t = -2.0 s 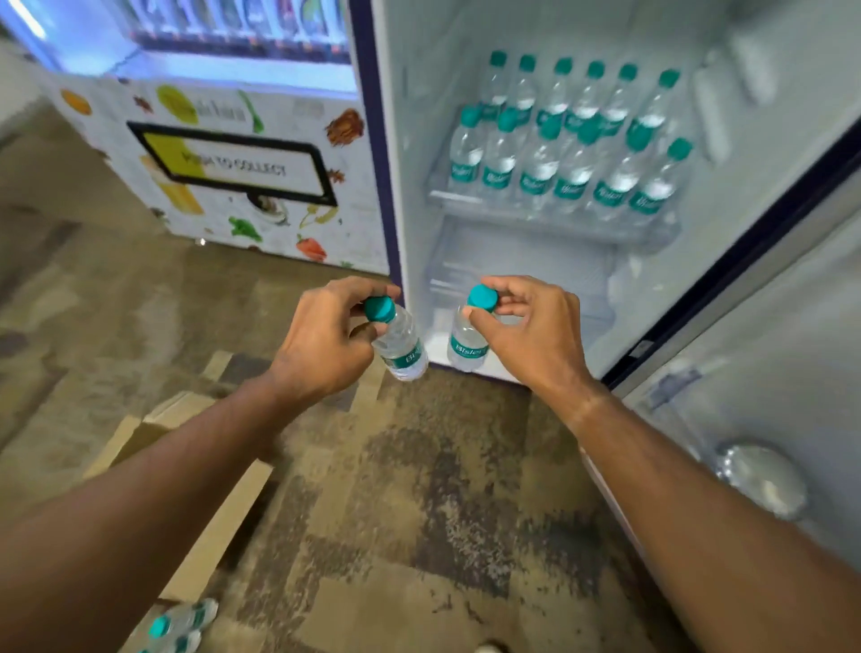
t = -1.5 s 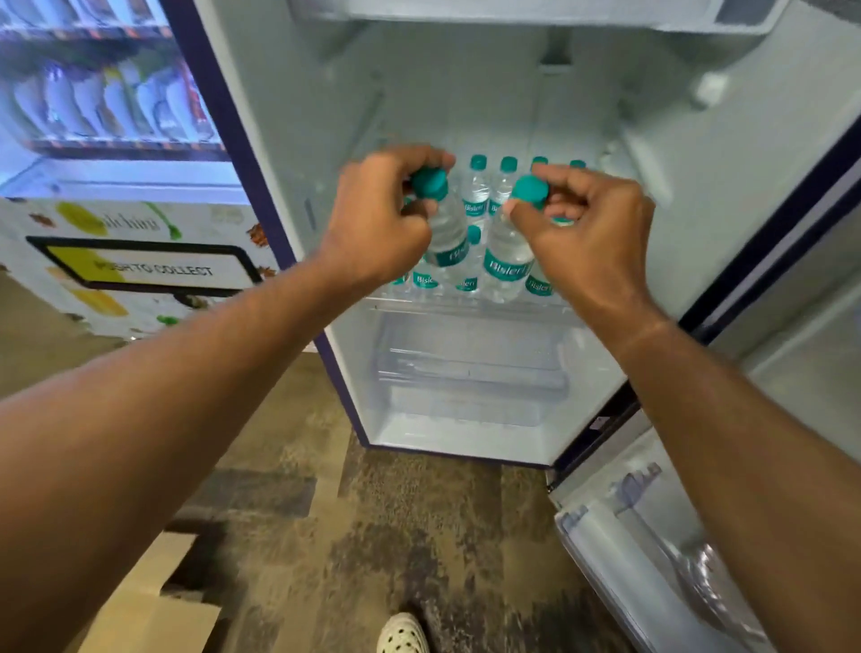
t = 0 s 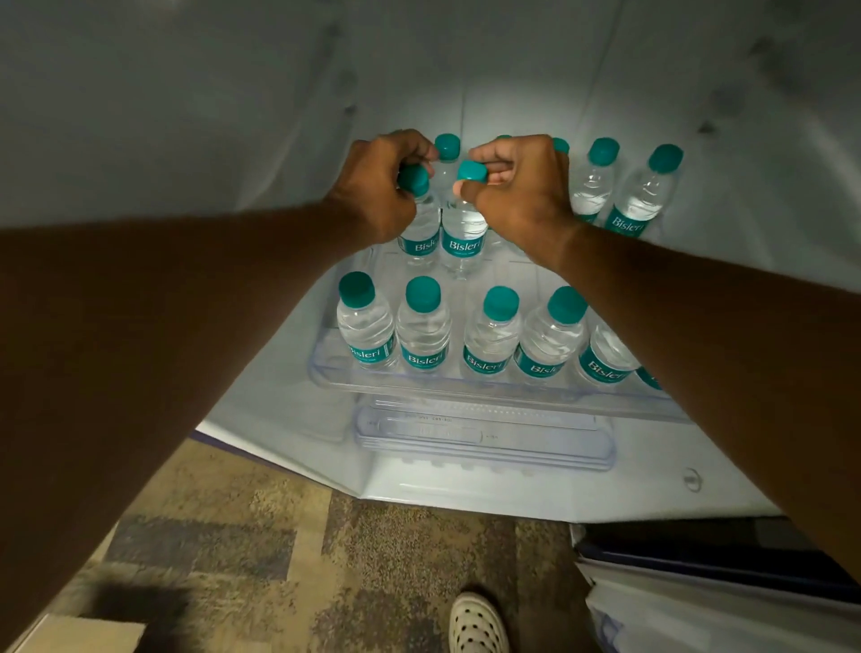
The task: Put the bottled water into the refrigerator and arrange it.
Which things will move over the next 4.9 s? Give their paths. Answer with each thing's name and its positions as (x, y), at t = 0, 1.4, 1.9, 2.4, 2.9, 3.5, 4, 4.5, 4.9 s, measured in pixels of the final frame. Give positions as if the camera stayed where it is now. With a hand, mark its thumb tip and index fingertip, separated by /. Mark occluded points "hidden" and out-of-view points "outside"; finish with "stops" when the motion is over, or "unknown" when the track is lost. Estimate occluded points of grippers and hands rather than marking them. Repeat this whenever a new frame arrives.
small water bottle with teal cap: (418, 218) (404, 214) (399, 217) (402, 226) stops
small water bottle with teal cap: (464, 219) (454, 219) (442, 220) stops
left hand: (406, 201)/(431, 158) (417, 172)/(396, 153) (410, 177)/(394, 153) (412, 176)/(378, 121) (421, 246)/(361, 127) (351, 555)/(273, 417) outside outside outside
right hand: (454, 180)/(472, 149) (444, 177)/(463, 152) (429, 180)/(449, 152) (437, 166)/(469, 118) (469, 224)/(537, 120) (379, 527)/(455, 388) outside outside outside

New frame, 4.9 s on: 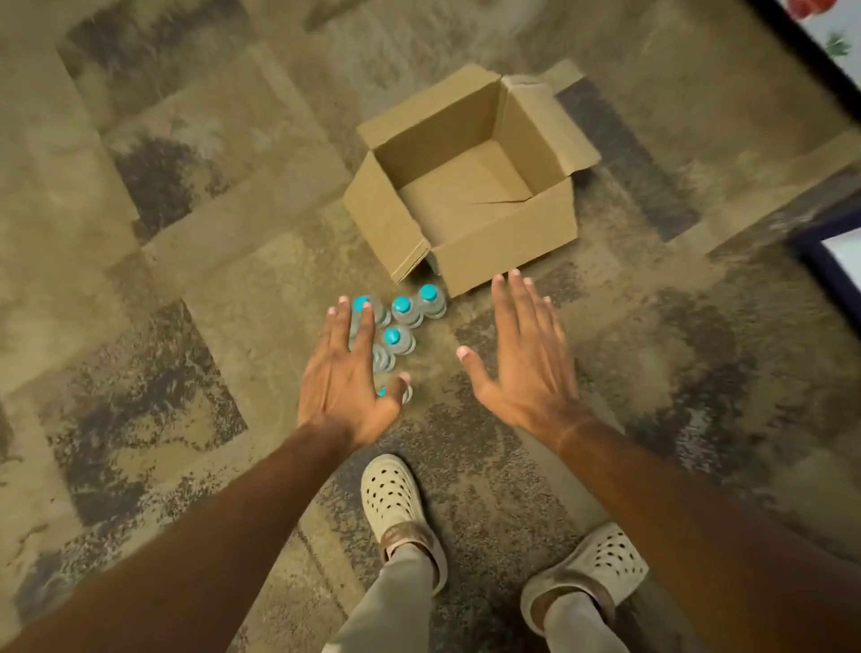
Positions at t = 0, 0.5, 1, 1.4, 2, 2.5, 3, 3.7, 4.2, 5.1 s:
small water bottle with teal cap: (396, 393) (396, 393) (397, 396) (412, 377) (612, 300) outside hidden hidden hidden outside
small water bottle with teal cap: (398, 339) (398, 339) (395, 340) (432, 330) (691, 288) outside hidden hidden hidden outside
left hand: (405, 366)/(362, 297) (381, 403)/(379, 373) (390, 402)/(395, 384) (412, 382)/(408, 361) (624, 290)/(624, 259) outside unknown
right hand: (462, 344)/(502, 273) (395, 351)/(395, 317) (392, 342)/(388, 323) (432, 323)/(440, 298) (711, 273)/(732, 248) outside unknown

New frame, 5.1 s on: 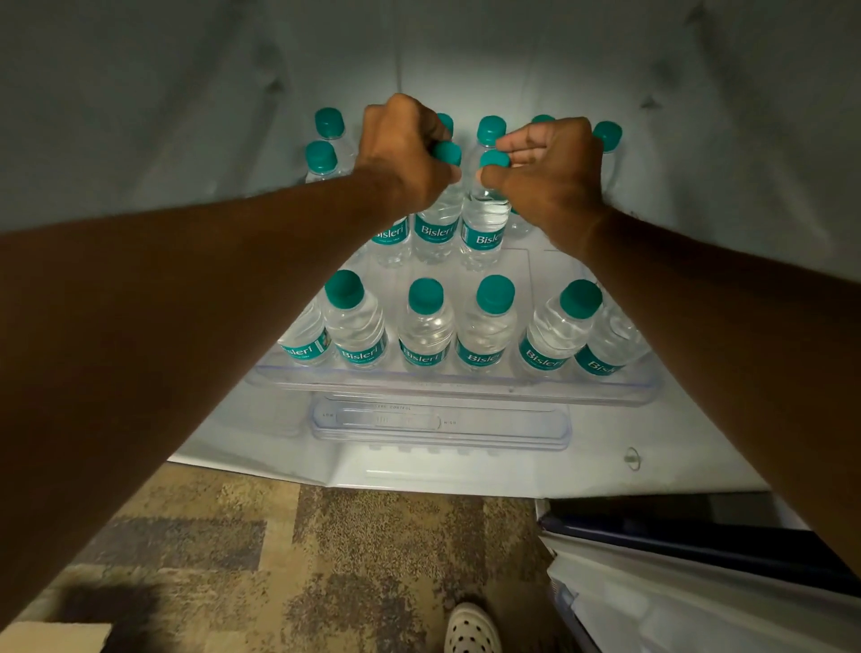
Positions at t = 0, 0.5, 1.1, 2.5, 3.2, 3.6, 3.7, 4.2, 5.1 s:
small water bottle with teal cap: (439, 205) (439, 209) (441, 223) stops
left hand: (462, 159)/(442, 128) (457, 168)/(440, 132) (468, 192)/(424, 104) outside outside outside outside outside outside
right hand: (477, 163)/(499, 137) (478, 168)/(503, 139) (479, 163)/(522, 103) outside outside outside outside outside outside

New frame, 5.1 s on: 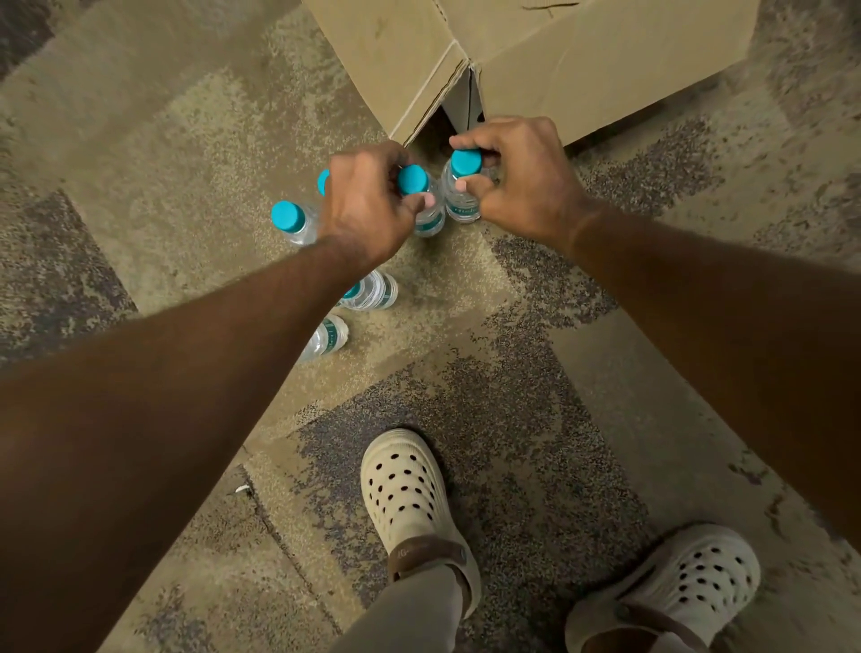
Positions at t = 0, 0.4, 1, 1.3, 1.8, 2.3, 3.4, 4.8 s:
small water bottle with teal cap: (421, 199) (425, 202) (434, 198) (475, 151) hidden hidden hidden hidden
small water bottle with teal cap: (463, 186) (466, 186) (485, 185) (563, 150) hidden hidden hidden hidden
left hand: (428, 195)/(412, 162) (434, 198)/(418, 153) (440, 188)/(419, 148) (488, 120)/(474, 40) unknown
right hand: (463, 182)/(456, 131) (470, 182)/(462, 126) (481, 177)/(490, 121) (577, 126)/(604, 38) unknown

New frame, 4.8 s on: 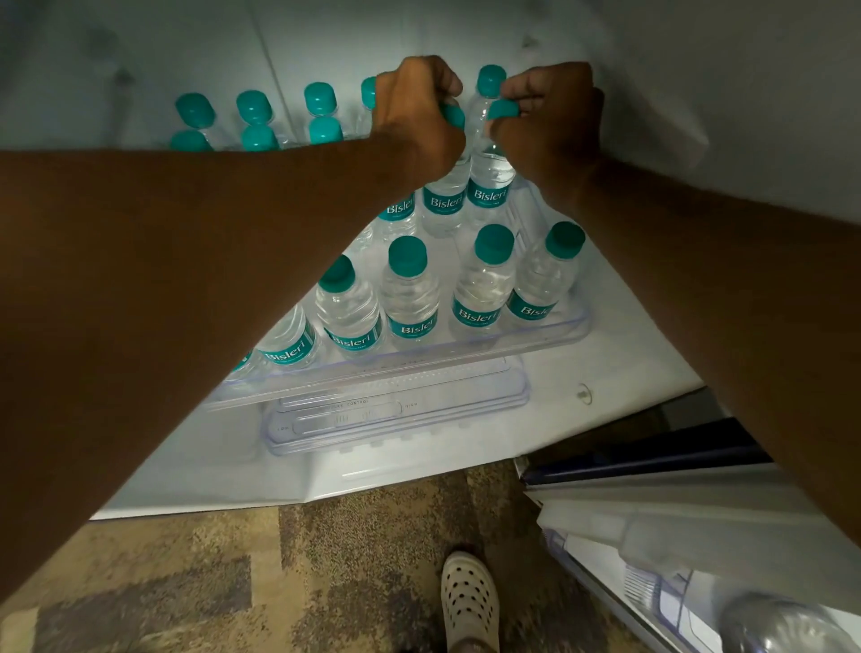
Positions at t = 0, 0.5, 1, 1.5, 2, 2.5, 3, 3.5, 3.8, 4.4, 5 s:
left hand: (450, 125)/(452, 80) (468, 116)/(456, 93) (463, 115)/(429, 61) (424, 163)/(356, 44) (304, 414)/(194, 277) outside outside outside outside outside outside
right hand: (486, 118)/(506, 88) (495, 117)/(506, 91) (507, 113)/(528, 51) (453, 139)/(516, 39) (326, 400)/(411, 241) outside outside outside outside outside outside

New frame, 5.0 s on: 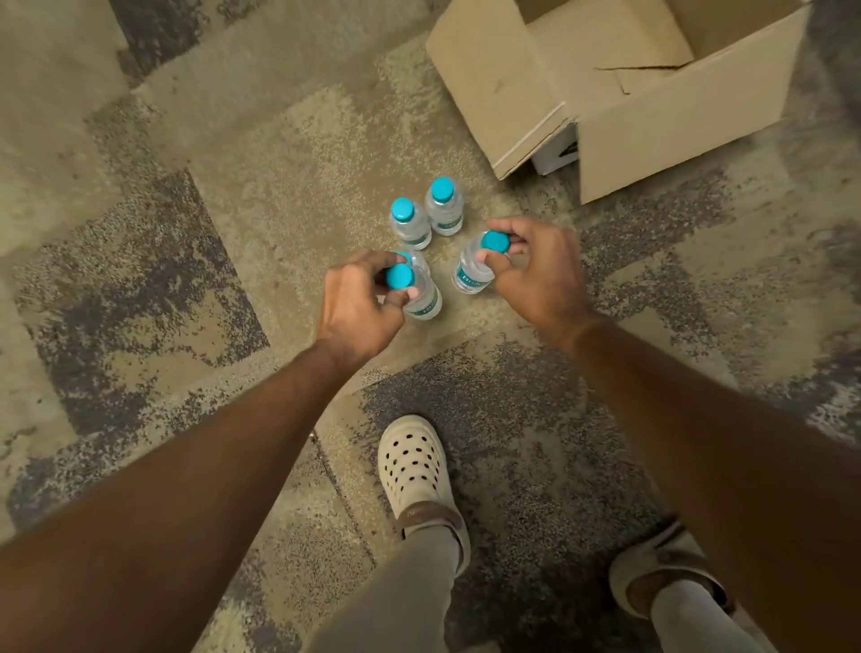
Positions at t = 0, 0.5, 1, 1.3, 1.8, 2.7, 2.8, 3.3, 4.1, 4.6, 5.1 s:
small water bottle with teal cap: (413, 288) (641, 242) hidden hidden hidden hidden hidden hidden hidden hidden hidden
small water bottle with teal cap: (480, 263) (774, 244) hidden hidden hidden hidden hidden hidden hidden hidden hidden
left hand: (409, 288)/(400, 260) (668, 235)/(669, 174) unknown
right hand: (484, 250)/(493, 217) (802, 223)/(832, 169) unknown

